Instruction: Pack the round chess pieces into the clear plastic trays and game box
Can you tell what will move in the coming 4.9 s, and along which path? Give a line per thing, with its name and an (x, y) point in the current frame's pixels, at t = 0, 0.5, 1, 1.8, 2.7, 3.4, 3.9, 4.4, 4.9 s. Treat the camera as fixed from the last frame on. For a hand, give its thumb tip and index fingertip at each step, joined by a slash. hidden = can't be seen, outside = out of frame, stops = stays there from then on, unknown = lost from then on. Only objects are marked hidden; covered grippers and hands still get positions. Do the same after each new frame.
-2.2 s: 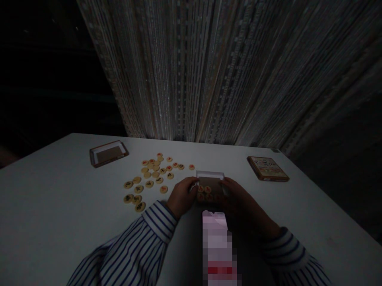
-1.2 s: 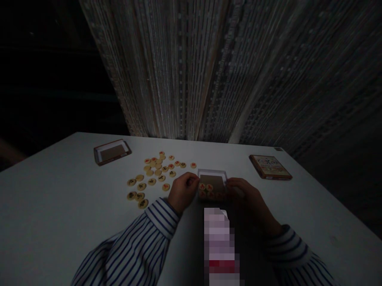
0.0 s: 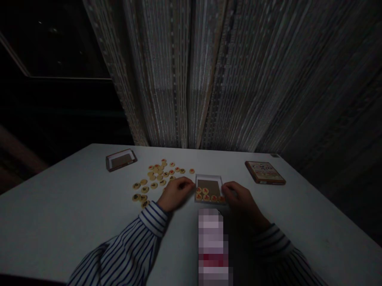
round wooden chess piece with black character: (173, 164) (173, 164) (173, 164) hidden hidden hidden (160, 160) (152, 161) (151, 162)
left hand: (194, 185)/(195, 187) (166, 186)/(169, 188) (136, 160)/(139, 163) (139, 167)/(143, 165) (139, 167)/(144, 166) (139, 167)/(144, 166) (139, 166)/(143, 164) (142, 167)/(144, 163) (144, 169)/(145, 164)
right hand: (224, 187)/(222, 191) (222, 188)/(221, 188) (202, 185)/(201, 185) (166, 162)/(170, 165) (158, 162)/(165, 159) (160, 162)/(165, 159) (155, 160)/(160, 160) (149, 161)/(151, 161) (148, 161)/(149, 161)

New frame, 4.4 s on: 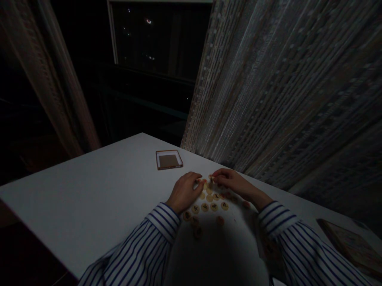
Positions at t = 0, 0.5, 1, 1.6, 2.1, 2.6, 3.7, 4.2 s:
round wooden chess piece with black character: (212, 178) (211, 179) (210, 181) (210, 181) (209, 181) (208, 180) (220, 176) (216, 182)
left hand: (203, 182)/(203, 178) (206, 187)/(206, 180) (209, 188)/(207, 181) (207, 186)/(211, 179) (207, 183)/(209, 177) (206, 181)/(205, 176) (192, 175)/(194, 173) (191, 177)/(193, 174)

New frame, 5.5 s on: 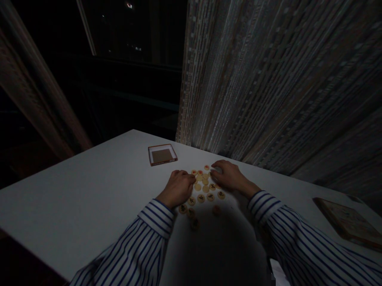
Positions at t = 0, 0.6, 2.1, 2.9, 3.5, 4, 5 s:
left hand: (191, 184)/(197, 184) (193, 181)/(194, 183) (195, 182)/(194, 184) (191, 166)/(192, 166) (206, 187)/(208, 185) (207, 191)/(208, 187) (212, 195)/(213, 191)

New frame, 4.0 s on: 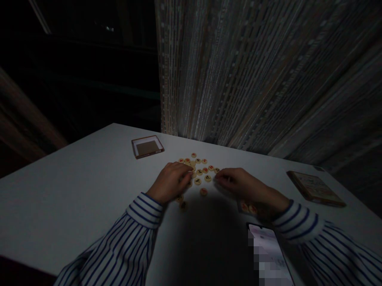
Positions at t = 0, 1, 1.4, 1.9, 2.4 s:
round wooden chess piece with red character: (204, 191) (205, 186) (206, 181) (209, 184) (209, 187)
left hand: (191, 174)/(193, 171) (197, 178)/(198, 174) (203, 179)/(207, 176) (210, 185)/(211, 183) (212, 187)/(211, 185)
right hand: (218, 181)/(214, 182) (206, 188)/(205, 186) (206, 185)/(205, 182) (211, 191)/(206, 185) (232, 197)/(226, 186)

